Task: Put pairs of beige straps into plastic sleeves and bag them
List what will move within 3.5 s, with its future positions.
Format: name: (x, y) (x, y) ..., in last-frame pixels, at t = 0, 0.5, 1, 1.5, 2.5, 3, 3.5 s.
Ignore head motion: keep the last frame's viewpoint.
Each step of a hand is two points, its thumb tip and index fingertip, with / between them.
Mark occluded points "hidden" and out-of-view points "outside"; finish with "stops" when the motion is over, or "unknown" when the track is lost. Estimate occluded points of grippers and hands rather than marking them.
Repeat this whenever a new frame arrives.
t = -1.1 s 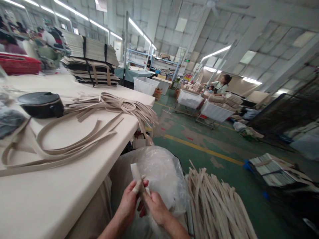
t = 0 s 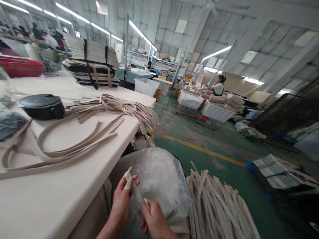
beige strap pair: (139, 196) (154, 177) (190, 171) (271, 237) (141, 186) stops
clear plastic sleeve: (134, 187) (151, 168) (176, 153) outside hidden hidden hidden
left hand: (133, 177)/(131, 170) (150, 163)/(153, 160) (155, 188)/(155, 187) (147, 190)/(146, 186) (142, 182)/(146, 182) (139, 182)/(141, 178) (137, 173)/(138, 172)
right hand: (141, 199)/(138, 212) (155, 178)/(149, 188) (193, 167)/(181, 178) outside (142, 189)/(138, 201) (142, 191)/(139, 201) (141, 193)/(139, 201)

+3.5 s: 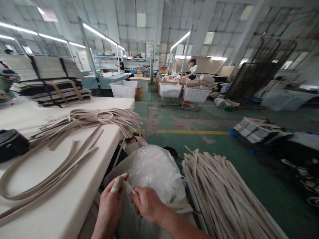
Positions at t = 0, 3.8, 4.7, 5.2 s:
beige strap pair: (130, 190) outside hidden hidden
beige strap pair: hidden hidden (152, 198) (158, 196)
clear plastic sleeve: hidden hidden (137, 171) (145, 174)
left hand: (120, 178)/(125, 177) (145, 194)/(145, 196) (130, 152)/(131, 150) (129, 158)/(130, 157)
right hand: (131, 195)/(131, 203) (227, 211)/(224, 221) (142, 209)/(144, 213) (164, 204)/(158, 199)

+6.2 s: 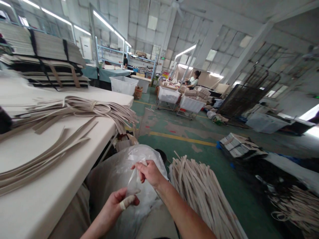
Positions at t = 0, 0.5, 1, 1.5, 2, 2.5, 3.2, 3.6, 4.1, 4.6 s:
beige strap pair: (149, 176) (153, 176) (143, 187) (139, 209) (125, 187) (120, 190) (121, 181) (119, 177) (123, 180) (125, 181)
clear plastic sleeve: (133, 176) (133, 168) (118, 176) (117, 184) (105, 179) (109, 178) (99, 169) (99, 169) (103, 172) (102, 175)
left hand: (135, 196)/(136, 200) (136, 202)/(136, 212) (113, 180)/(117, 182) (125, 190)/(131, 190) (109, 178)/(113, 176) (116, 182)/(122, 183) (110, 172)/(117, 169) (115, 176)/(128, 170) (115, 175)/(127, 169) (113, 175)/(124, 171)
right hand: (135, 163)/(131, 169) (136, 152)/(133, 158) (126, 180)/(125, 179) (112, 209)/(115, 205) (129, 193)/(130, 203) (121, 193)/(120, 202) (134, 183)/(131, 170) (129, 181)/(129, 167) (133, 181)/(134, 167) (132, 182)/(132, 169)

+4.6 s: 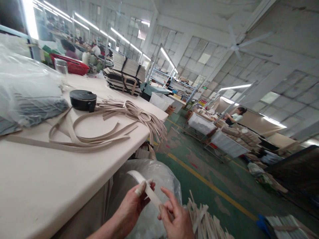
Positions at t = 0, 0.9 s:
left hand: (147, 183)/(154, 184) (143, 184)/(146, 183)
right hand: (160, 201)/(159, 187) (168, 219)/(165, 210)

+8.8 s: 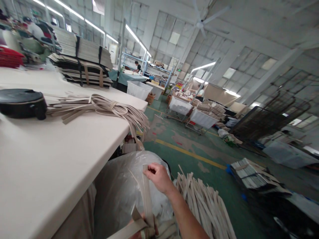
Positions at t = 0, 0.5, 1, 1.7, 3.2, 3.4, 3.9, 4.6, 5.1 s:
bunch of loose beige straps: (148, 216) (145, 216) (151, 210) (144, 212) (141, 205) (156, 204) (143, 208) (188, 219) outside
right hand: (145, 171)/(150, 177) (154, 179)/(146, 191) (150, 183)/(145, 191) (159, 193)/(152, 198) (140, 194)/(134, 186) (161, 184)/(156, 175) (135, 219)/(137, 208) (185, 211)/(174, 216) (251, 236)/(237, 234)

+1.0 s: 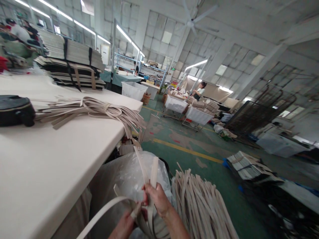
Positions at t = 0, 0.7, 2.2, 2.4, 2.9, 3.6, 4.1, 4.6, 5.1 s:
bunch of loose beige straps: (147, 209) (141, 212) (138, 205) (152, 203) (140, 208) (184, 214) outside (196, 227) (180, 223)
right hand: (145, 183)/(141, 191) (155, 192)/(149, 197) (136, 195)/(129, 188) (157, 183)/(152, 174) (132, 220)/(134, 209) (180, 207)/(171, 213) (243, 224)/(231, 224) (191, 210)/(182, 215) (177, 211)/(167, 216)

